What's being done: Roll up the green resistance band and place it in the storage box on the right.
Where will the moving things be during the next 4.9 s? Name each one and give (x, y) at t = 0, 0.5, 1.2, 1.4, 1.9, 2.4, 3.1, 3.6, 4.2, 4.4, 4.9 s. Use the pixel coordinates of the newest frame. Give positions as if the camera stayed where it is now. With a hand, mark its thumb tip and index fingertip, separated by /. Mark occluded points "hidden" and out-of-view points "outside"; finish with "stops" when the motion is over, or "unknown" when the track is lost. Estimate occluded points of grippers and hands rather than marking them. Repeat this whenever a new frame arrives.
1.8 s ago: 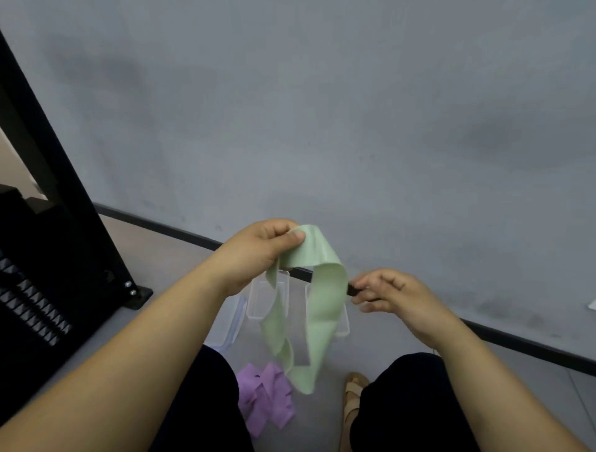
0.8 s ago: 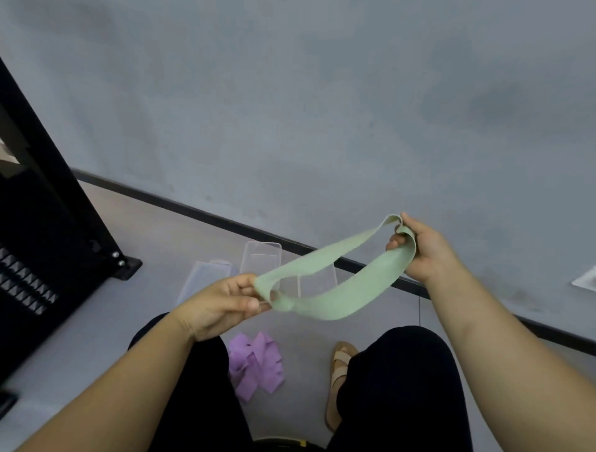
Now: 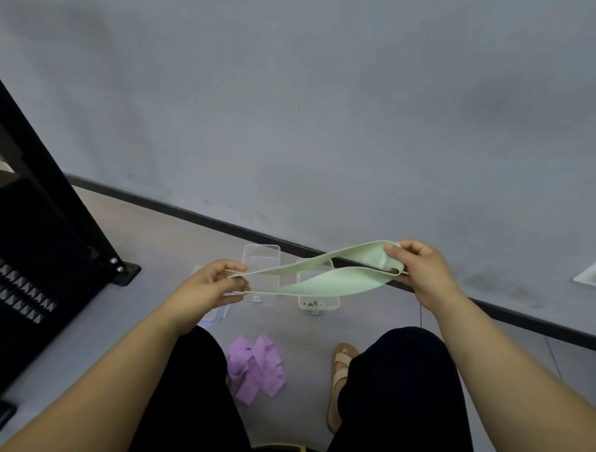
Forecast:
light green resistance band: (331, 281) (340, 278) (329, 282) (328, 275) (335, 259) (306, 291) (308, 290) (311, 274) (312, 284) (313, 277) (310, 292)
left hand: (247, 283)/(248, 273) (292, 276)/(299, 267) (261, 308)/(260, 283) (257, 321)/(259, 302) (309, 219)/(306, 208) (311, 220)/(315, 222) (317, 230)/(315, 225) (314, 224)/(314, 221) (312, 229)/(320, 222) (313, 231)/(321, 221) (326, 231)/(326, 222)
right hand: (385, 246)/(389, 250) (406, 259)/(408, 264) (406, 247)/(399, 239) (409, 231)/(404, 229) (327, 233)/(328, 222) (327, 228)/(327, 226) (324, 227)/(320, 225) (325, 220)/(319, 225) (321, 226)/(321, 221) (320, 228)/(320, 220) (324, 230)/(326, 224)

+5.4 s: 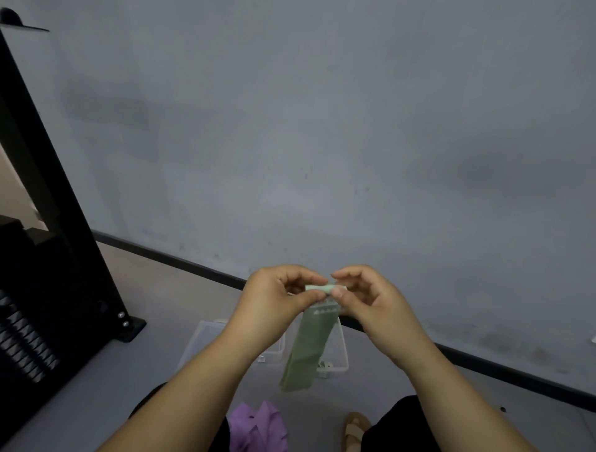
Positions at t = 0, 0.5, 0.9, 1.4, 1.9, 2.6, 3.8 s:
light green resistance band: (313, 337) (334, 347) (317, 337) (324, 341) (304, 341) (303, 370) (309, 320)
left hand: (325, 294)/(328, 284) (330, 295)/(333, 289) (323, 301)/(328, 287) (324, 303)/(327, 281) (320, 303)/(318, 293) (325, 341)/(334, 337) (314, 278)/(320, 271)
right hand: (329, 290)/(329, 278) (329, 294)/(332, 287) (326, 301)/(330, 293) (329, 295)/(328, 288) (322, 309)/(326, 295) (325, 373)/(292, 318) (320, 273)/(319, 275)

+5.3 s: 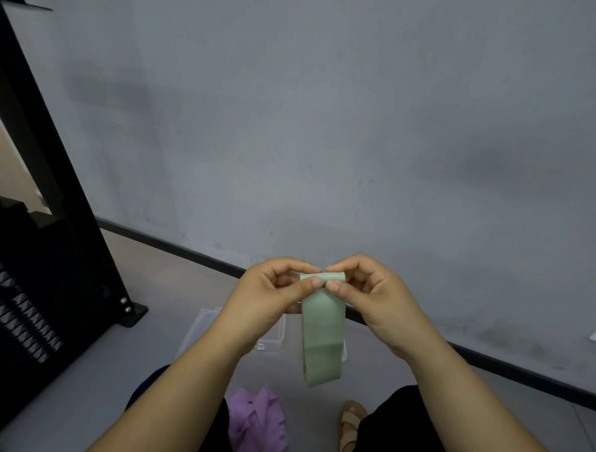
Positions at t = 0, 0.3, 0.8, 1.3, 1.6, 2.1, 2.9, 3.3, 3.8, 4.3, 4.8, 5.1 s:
light green resistance band: (322, 324) (314, 328) (321, 328) (313, 320) (318, 326) (315, 321) (319, 326) (311, 318) (308, 323) (303, 334) (306, 366) (304, 356)
left hand: (322, 283)/(324, 274) (320, 291)/(323, 276) (320, 293)/(322, 265) (317, 288)/(317, 274) (319, 294)/(319, 275) (318, 288)/(317, 274) (312, 296)/(313, 276) (313, 295)/(312, 281) (313, 302)/(311, 275) (316, 313)/(316, 301) (326, 342)/(337, 335) (316, 356)/(330, 341)
right hand: (329, 284)/(326, 275) (323, 284)/(321, 275) (326, 284)/(324, 275) (321, 286)/(324, 272) (330, 281)/(323, 284) (323, 291)/(324, 278) (324, 288)/(322, 284) (317, 301)/(320, 283) (316, 305)/(320, 286) (315, 338)/(306, 283) (326, 380)/(290, 323) (323, 367)/(298, 311)

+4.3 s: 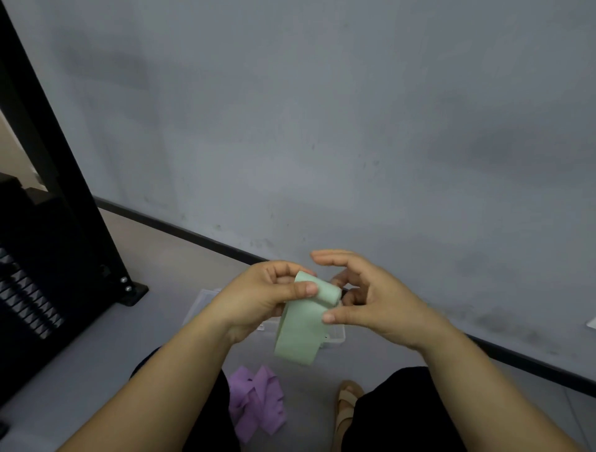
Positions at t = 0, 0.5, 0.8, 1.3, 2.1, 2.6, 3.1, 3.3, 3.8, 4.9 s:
light green resistance band: (306, 315) (309, 347) (308, 337) (307, 329) (313, 325) (310, 342) (305, 304) (308, 297) (319, 305) (316, 315)
left hand: (320, 294)/(319, 283) (331, 323)/(342, 317) (320, 337)/(334, 323) (328, 314)/(333, 322) (337, 305)/(332, 316) (331, 321)/(336, 322) (315, 278)/(320, 277) (311, 280)/(316, 270) (313, 282)/(319, 275) (315, 304)/(310, 281)
right hand: (318, 319)/(311, 263) (330, 361)/(293, 303) (327, 348)/(302, 291) (337, 342)/(310, 288) (330, 343)/(302, 287) (335, 351)/(309, 303) (332, 280)/(320, 273) (325, 273)/(315, 274) (320, 285)/(318, 273) (322, 297)/(320, 280)

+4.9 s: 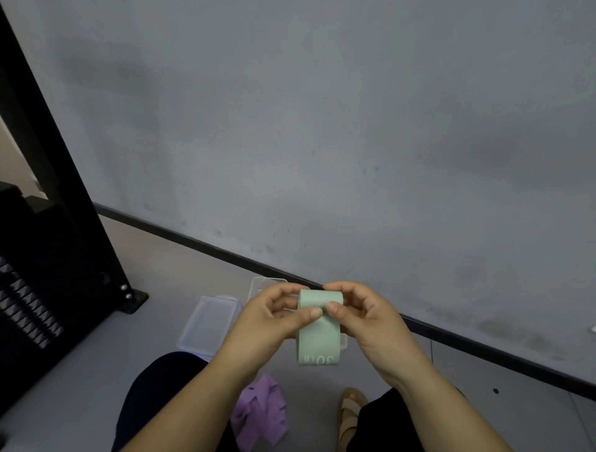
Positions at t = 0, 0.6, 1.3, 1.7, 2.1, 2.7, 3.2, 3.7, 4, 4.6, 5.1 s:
light green resistance band: (319, 324) (314, 324) (306, 326) (309, 356) (307, 353) (320, 331) (322, 341) (320, 340) (325, 348) (311, 313) (318, 316)
left hand: (318, 313)/(313, 290) (315, 318)/(307, 292) (318, 317)/(315, 304) (323, 347)/(338, 333) (319, 353)/(328, 331) (311, 342)/(320, 329) (332, 335)/(328, 331) (329, 334)/(327, 330) (333, 339)/(331, 334) (310, 307)/(319, 303) (312, 313)/(314, 305)
right hand: (325, 306)/(322, 289) (324, 305)/(319, 293) (308, 335)/(317, 300) (324, 384)/(289, 312) (318, 382)/(296, 322) (328, 359)/(313, 303) (329, 367)/(313, 317) (324, 368)/(313, 314) (327, 370)/(313, 325) (321, 303)/(312, 300) (318, 318)/(314, 299)

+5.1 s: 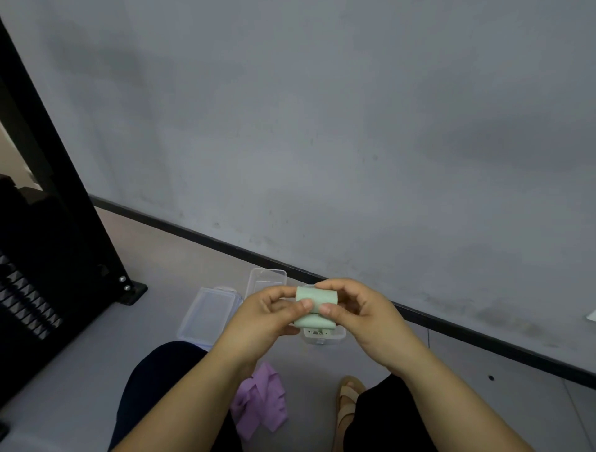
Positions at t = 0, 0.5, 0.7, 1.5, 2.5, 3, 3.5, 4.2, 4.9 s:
light green resistance band: (316, 305) (315, 302) (316, 303) (310, 315) (309, 343) (330, 303) (350, 321) (334, 331) (334, 334)
left hand: (310, 302)/(312, 294) (311, 314)/(310, 288) (310, 309)/(311, 295) (311, 331)/(311, 308) (314, 351)/(316, 330) (333, 310)/(333, 297) (304, 325)/(301, 329) (303, 332)/(302, 332) (304, 331)/(303, 331)
right hand: (316, 306)/(312, 287) (323, 296)/(316, 291) (322, 304)/(317, 290) (309, 325)/(309, 302) (310, 353)/(311, 328) (334, 307)/(332, 294) (350, 323)/(353, 317) (338, 329)/(336, 329) (341, 329)/(337, 333)

